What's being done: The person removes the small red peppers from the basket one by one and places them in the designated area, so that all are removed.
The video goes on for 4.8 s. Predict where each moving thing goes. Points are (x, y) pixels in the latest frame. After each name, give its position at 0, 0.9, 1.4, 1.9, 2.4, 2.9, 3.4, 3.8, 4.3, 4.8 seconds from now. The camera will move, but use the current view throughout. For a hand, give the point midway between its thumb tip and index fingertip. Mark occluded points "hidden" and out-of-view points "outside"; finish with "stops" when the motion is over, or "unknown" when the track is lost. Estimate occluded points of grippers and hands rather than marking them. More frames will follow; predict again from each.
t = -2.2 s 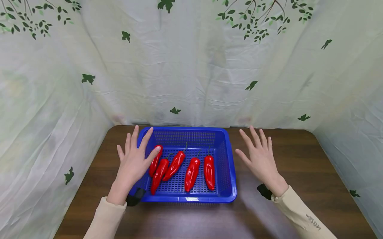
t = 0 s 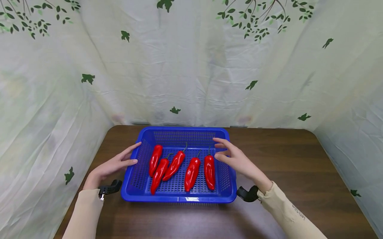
red chili pepper: (209, 172) (209, 172) (209, 173) (203, 171) (202, 170) (199, 171) (199, 171) (198, 167) (196, 165) (198, 161)
right hand: (209, 148) (202, 150) (197, 158) (192, 158) (190, 159) (188, 161) (189, 163) (188, 158) (187, 154) (189, 150)

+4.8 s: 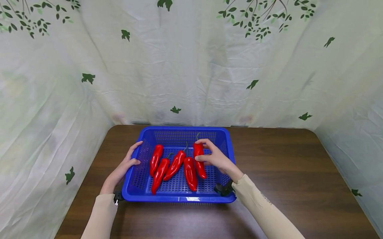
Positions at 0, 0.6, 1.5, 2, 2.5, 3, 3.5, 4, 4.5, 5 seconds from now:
red chili pepper: (199, 161) (204, 160) (221, 155) (230, 153) (238, 153) (243, 156) (245, 160) (245, 162) stops
right hand: (190, 150) (195, 149) (213, 143) (223, 142) (232, 142) (237, 145) (239, 149) (238, 152) (237, 153) (237, 155)

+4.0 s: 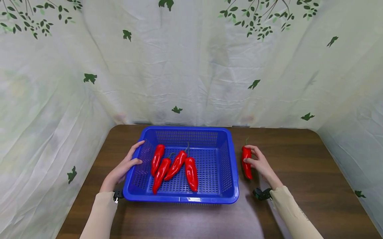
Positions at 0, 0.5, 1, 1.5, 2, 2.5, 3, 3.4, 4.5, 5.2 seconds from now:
right hand: (240, 152) (239, 153) (238, 155) (240, 153) (241, 144) (231, 139) (209, 142) (200, 145) (184, 154) (180, 162)

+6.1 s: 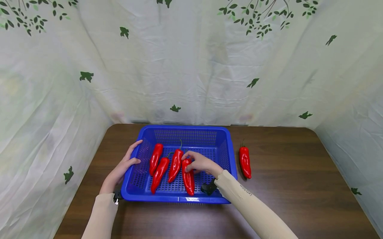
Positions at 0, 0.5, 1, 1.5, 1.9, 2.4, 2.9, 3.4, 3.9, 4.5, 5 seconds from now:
red chili pepper: (189, 177) (185, 175) (185, 169) (190, 163) (200, 158) (209, 157) (221, 155) (236, 153) (246, 155) (254, 158) (257, 161)
right hand: (178, 165) (176, 162) (176, 155) (181, 149) (190, 144) (200, 142) (213, 140) (228, 138) (239, 139) (247, 144) (251, 147)

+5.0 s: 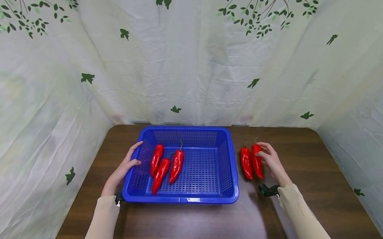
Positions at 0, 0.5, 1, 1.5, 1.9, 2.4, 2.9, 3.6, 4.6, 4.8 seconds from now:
right hand: (252, 147) (251, 150) (250, 150) (254, 146) (249, 140) (233, 135) (216, 136) (201, 138) (182, 147) (180, 148)

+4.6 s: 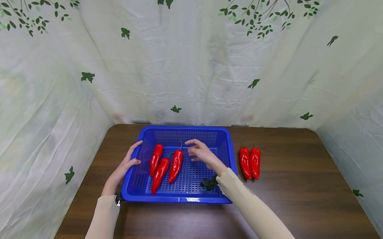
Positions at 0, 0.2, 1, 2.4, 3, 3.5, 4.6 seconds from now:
red chili pepper: (177, 166) (177, 166) (177, 166) (177, 167) (179, 163) (183, 158) (206, 148)
right hand: (182, 147) (180, 148) (175, 153) (170, 159) (172, 155) (176, 150) (200, 140)

